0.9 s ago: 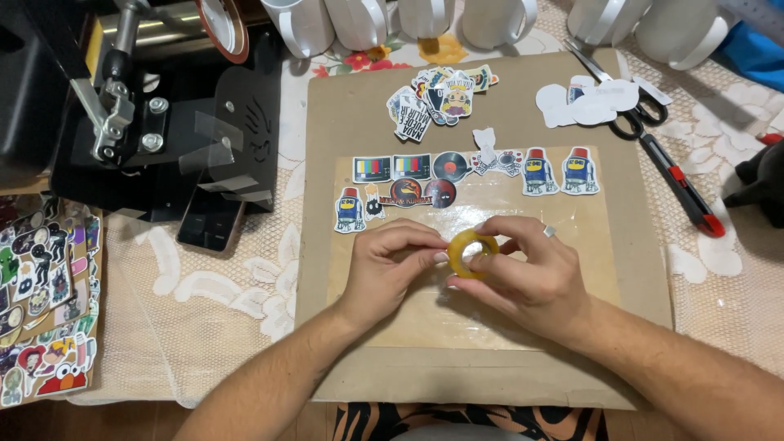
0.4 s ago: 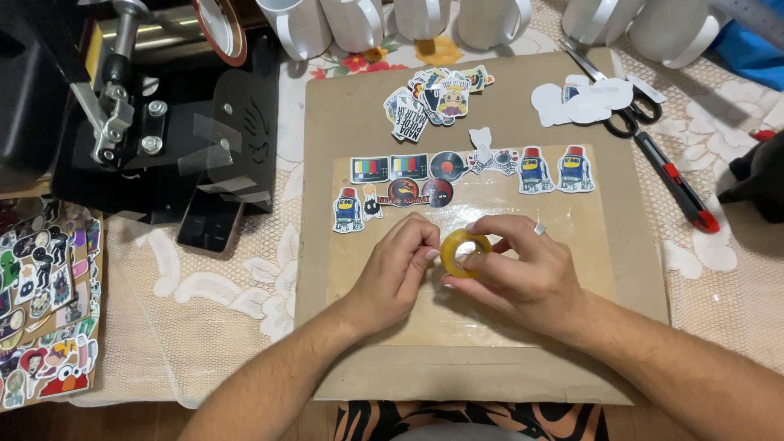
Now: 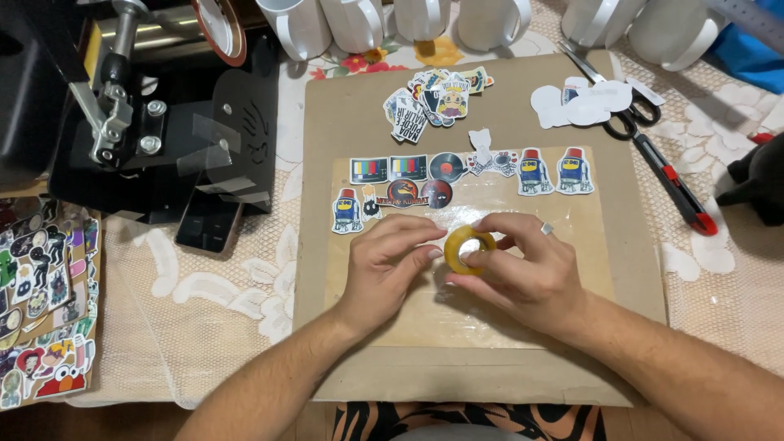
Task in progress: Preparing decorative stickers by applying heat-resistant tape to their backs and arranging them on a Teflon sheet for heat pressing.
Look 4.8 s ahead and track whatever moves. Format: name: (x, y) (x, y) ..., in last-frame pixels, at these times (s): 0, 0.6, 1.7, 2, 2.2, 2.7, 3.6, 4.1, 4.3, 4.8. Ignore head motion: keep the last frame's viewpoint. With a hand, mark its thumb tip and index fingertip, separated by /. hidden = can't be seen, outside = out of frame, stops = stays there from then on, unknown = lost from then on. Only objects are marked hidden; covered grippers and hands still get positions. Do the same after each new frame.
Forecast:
yellow tape roll: (468, 250) (465, 254) (467, 253) (465, 256) (465, 256) (469, 248) (452, 251) (428, 268) stops
black-handled scissors: (609, 89) (609, 89) (609, 89) (609, 89) (609, 89) (609, 89) (609, 89) (610, 97) (611, 95) (649, 80)
left hand: (440, 247)/(444, 228) (435, 242)/(437, 250) (442, 251)/(444, 243) (435, 245)/(439, 250) (434, 252)/(436, 260) (445, 255)/(438, 226) (428, 249)/(430, 255) (407, 244)/(417, 247) (409, 244)/(415, 247) (418, 243)/(424, 244)
right hand: (454, 271)/(467, 257) (453, 274)/(467, 264) (451, 272)/(466, 261) (450, 274)/(467, 265) (454, 276)/(468, 266) (456, 272)/(474, 258) (438, 278)/(459, 262) (610, 134)/(616, 126) (611, 132)/(622, 131) (711, 76)/(706, 85)

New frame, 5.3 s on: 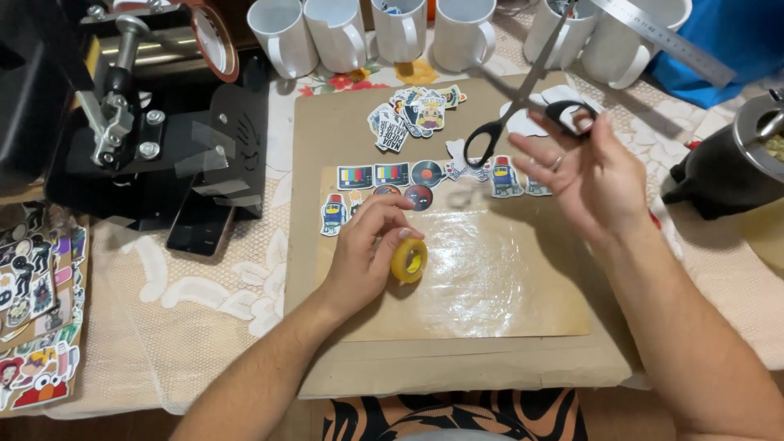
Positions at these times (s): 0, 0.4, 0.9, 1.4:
yellow tape roll: (409, 260) (411, 264) (416, 278) (408, 263)
black-handled scissors: (524, 100) (418, 199) (419, 227) (461, 214)
left hand: (403, 224)/(407, 231) (407, 225)/(407, 227) (418, 240)/(420, 241) (403, 226)/(408, 232)
right hand: (600, 115)/(572, 126) (488, 197)/(474, 211) (451, 271)/(425, 229) (491, 218)/(440, 220)

